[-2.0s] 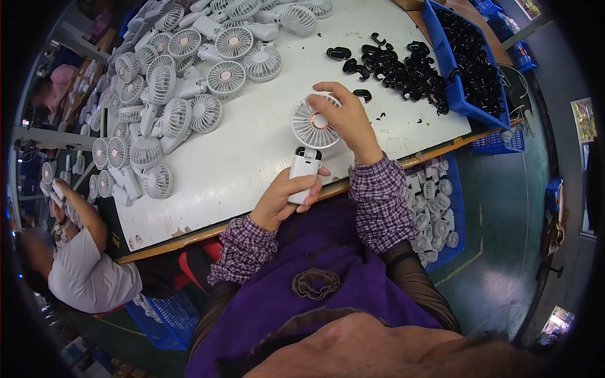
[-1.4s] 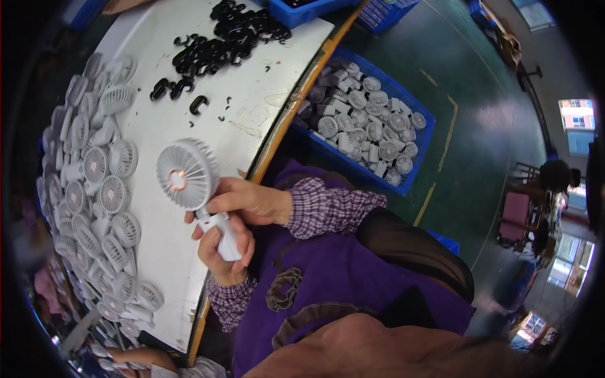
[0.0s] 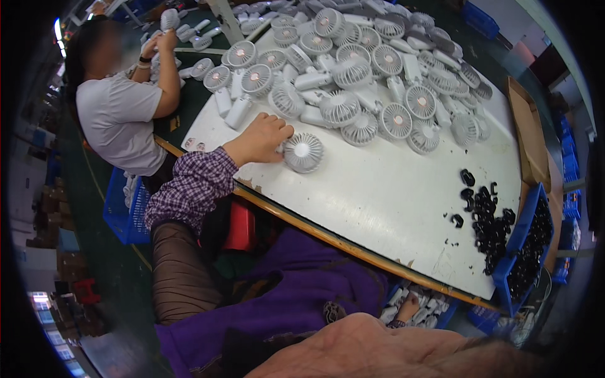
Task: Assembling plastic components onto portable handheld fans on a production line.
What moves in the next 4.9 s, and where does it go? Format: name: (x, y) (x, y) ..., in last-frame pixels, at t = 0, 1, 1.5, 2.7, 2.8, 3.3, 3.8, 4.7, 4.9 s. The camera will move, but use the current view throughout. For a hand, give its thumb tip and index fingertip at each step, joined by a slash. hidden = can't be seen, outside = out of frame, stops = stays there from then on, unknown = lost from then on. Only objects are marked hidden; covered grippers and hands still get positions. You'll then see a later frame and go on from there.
white handheld fan: (297, 151) (402, 229) (417, 196) (416, 229) (418, 236) (426, 239) (437, 305) hidden hidden
black plastic clip: (457, 220) (457, 220) (441, 227) (396, 218) (399, 242) (409, 246) hidden hidden hidden
left hand: (282, 152)/(288, 136) (386, 229)/(374, 236) (398, 217)/(399, 209) (391, 196)/(395, 232) (400, 225)/(396, 258) (389, 246)/(390, 268) (401, 288)/(399, 286) (238, 124)/(232, 121) (251, 104)/(236, 96)
right hand: (413, 295)/(411, 294) (449, 230)/(454, 221) (449, 236)/(442, 232) (429, 242)/(441, 220) (432, 232)/(446, 204) (419, 251)/(419, 221) (427, 304)/(433, 289) (387, 319)/(387, 320) (406, 319)/(404, 321)

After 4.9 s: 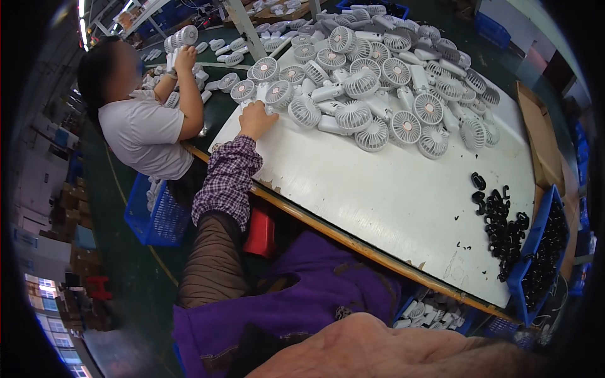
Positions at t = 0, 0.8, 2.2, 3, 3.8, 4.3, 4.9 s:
white handheld fan: (274, 99) (413, 225) (419, 206) (434, 224) (434, 332) hidden hidden
black plastic clip: (478, 197) (478, 197) (397, 217) (413, 228) hidden hidden hidden
left hand: (276, 114)/(262, 107) (399, 237)/(396, 238) (407, 224)/(400, 219) (410, 237)/(412, 251) (400, 288)/(397, 294) (381, 256)/(377, 261) (304, 150)/(306, 134)
right hand: (418, 335)/(416, 337) (424, 223)/(438, 203) (412, 230)/(406, 234) (447, 216)/(451, 205) (432, 334)/(431, 327) (430, 328)/(431, 325) (439, 316)/(438, 312)

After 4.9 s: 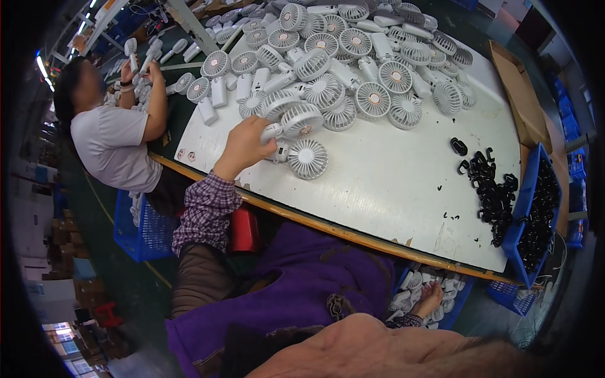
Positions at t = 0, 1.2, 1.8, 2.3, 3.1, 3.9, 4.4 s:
white handheld fan: (292, 124) (393, 203) (403, 165) (406, 187) (422, 227) (415, 351) hidden
black plastic clip: (463, 167) (463, 167) (436, 189) (383, 199) (406, 237) hidden hidden
left hand: (271, 140)/(270, 123) (384, 215)/(378, 214) (390, 192)/(390, 185) (393, 207)/(384, 204) (387, 236)/(390, 261) (381, 252)/(375, 259) (279, 188)/(275, 183)
right hand: (438, 286)/(437, 282) (423, 191)/(424, 187) (441, 197)/(442, 195) (393, 223)/(393, 224) (416, 240)/(413, 212) (406, 345)/(405, 348) (398, 330)/(394, 330)

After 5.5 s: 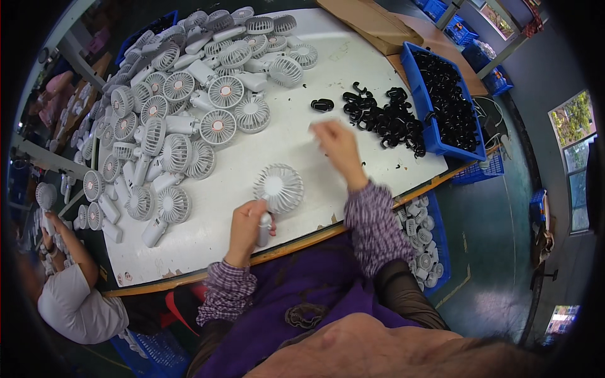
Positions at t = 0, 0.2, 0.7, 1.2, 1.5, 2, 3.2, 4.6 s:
white handheld fan: (275, 198) (253, 185) (267, 172) (271, 194) (293, 202) (303, 196) hidden hidden
white handheld fan: hidden hidden hidden (169, 203) (169, 203) (169, 203) (169, 203) (261, 177)
black plastic clip: (322, 105) (318, 103) (284, 190) (266, 218) (288, 218) (302, 210) hidden hidden
left hand: (264, 201)/(270, 211) (244, 199)/(255, 201) (278, 205)/(266, 194) (271, 217)/(269, 215) (278, 198)/(300, 231) (289, 225)/(311, 237) (214, 245)/(204, 237) (250, 190)/(261, 194)
right hand: (314, 131)/(313, 128) (322, 106)/(323, 100) (297, 192)/(297, 189) (313, 191)/(310, 186) (301, 186)/(295, 152) (312, 204)/(295, 185) (376, 207)/(373, 204) (311, 96)/(319, 96)

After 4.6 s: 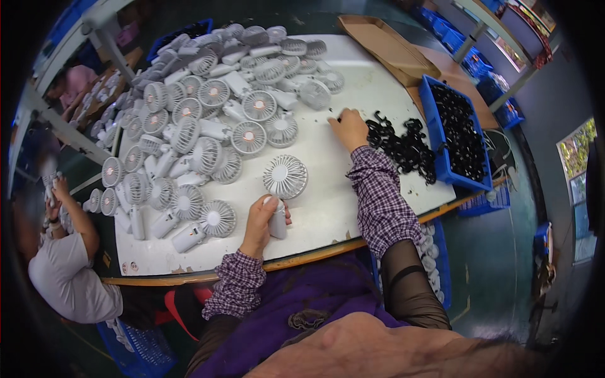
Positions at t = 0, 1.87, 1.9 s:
white handheld fan: (283, 188) (308, 195) (315, 199)
black plastic clip: (340, 119) (300, 213) (303, 215)
left hand: (274, 198)/(282, 203) (299, 203)/(307, 216) (296, 199)/(309, 217)
right hand: (336, 119)/(344, 119) (337, 210)/(334, 200) (342, 204)/(338, 188)

